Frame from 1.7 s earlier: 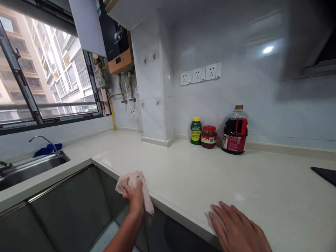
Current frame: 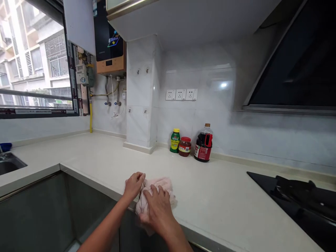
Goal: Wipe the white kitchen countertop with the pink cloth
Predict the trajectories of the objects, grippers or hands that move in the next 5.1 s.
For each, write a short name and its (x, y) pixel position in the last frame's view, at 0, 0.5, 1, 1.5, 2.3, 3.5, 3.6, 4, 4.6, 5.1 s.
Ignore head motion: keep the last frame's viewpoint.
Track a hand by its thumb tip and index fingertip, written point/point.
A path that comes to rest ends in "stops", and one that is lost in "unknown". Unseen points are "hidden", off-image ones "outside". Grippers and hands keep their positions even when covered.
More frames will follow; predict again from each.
pink cloth: (156, 195) (209, 220) (181, 204) (206, 207) (263, 223) outside outside (199, 192) (203, 212) (262, 237)
left hand: (144, 174)/(145, 178) (146, 177)/(146, 178) (150, 181)/(149, 179) (150, 181)/(149, 179) (151, 183)/(149, 180) (152, 183)/(151, 180) (153, 183)/(151, 179) (154, 181)/(151, 178) (150, 178)/(150, 178) (151, 179)/(151, 179)
right hand: (142, 215)/(143, 191) outside/(203, 219) (177, 205)/(174, 192) (208, 204)/(196, 194) (243, 204)/(242, 199) (281, 243)/(277, 224) (267, 223)/(265, 210) (183, 180)/(187, 173) (193, 205)/(189, 195) (244, 212)/(244, 205)

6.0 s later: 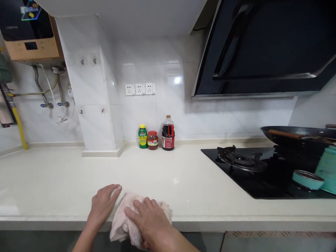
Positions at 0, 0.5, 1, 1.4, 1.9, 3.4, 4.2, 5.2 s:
pink cloth: (136, 217) (122, 217) (213, 221) (242, 221) (133, 217) (202, 206) (141, 209) (165, 187)
left hand: (119, 189)/(120, 189) (117, 187)/(119, 188) (120, 191)/(120, 190) (122, 192)/(121, 189) (120, 192)/(120, 189) (123, 194)/(121, 189) (134, 202)/(131, 185) (176, 177)/(171, 171)
right hand: (141, 244)/(126, 211) (118, 228)/(110, 220) (221, 231)/(211, 215) (249, 234)/(235, 209) (128, 227)/(124, 210) (185, 185)/(188, 178) (179, 190)/(178, 186) (199, 202)/(195, 192)

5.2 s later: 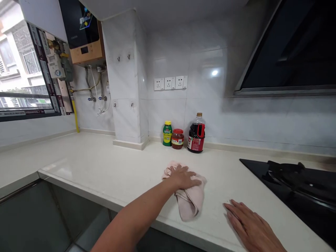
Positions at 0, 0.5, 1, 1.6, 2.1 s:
pink cloth: (186, 190) (119, 166) (166, 164) (200, 198) (119, 173)
left hand: (202, 183)/(196, 175) (130, 157)/(124, 158) (177, 158)/(167, 154) (213, 198)/(208, 183) (128, 167)/(122, 167)

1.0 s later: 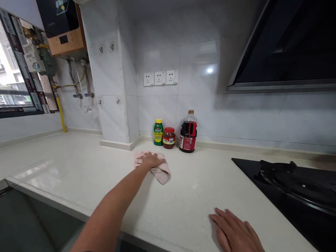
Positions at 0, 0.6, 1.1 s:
pink cloth: (155, 166) (187, 206) (100, 179)
left hand: (166, 160)/(157, 155) (201, 206)/(197, 188) (110, 172)/(105, 171)
right hand: (219, 232)/(210, 219) (231, 224)/(227, 209) (230, 226)/(223, 216)

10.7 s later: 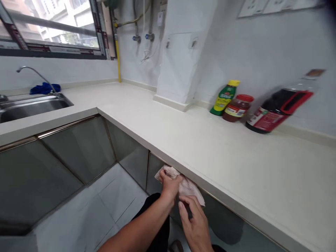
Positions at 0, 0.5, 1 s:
pink cloth: hidden (192, 186) (244, 226)
right hand: (183, 203)/(181, 195) (189, 195)/(202, 187) (238, 228)/(268, 237)

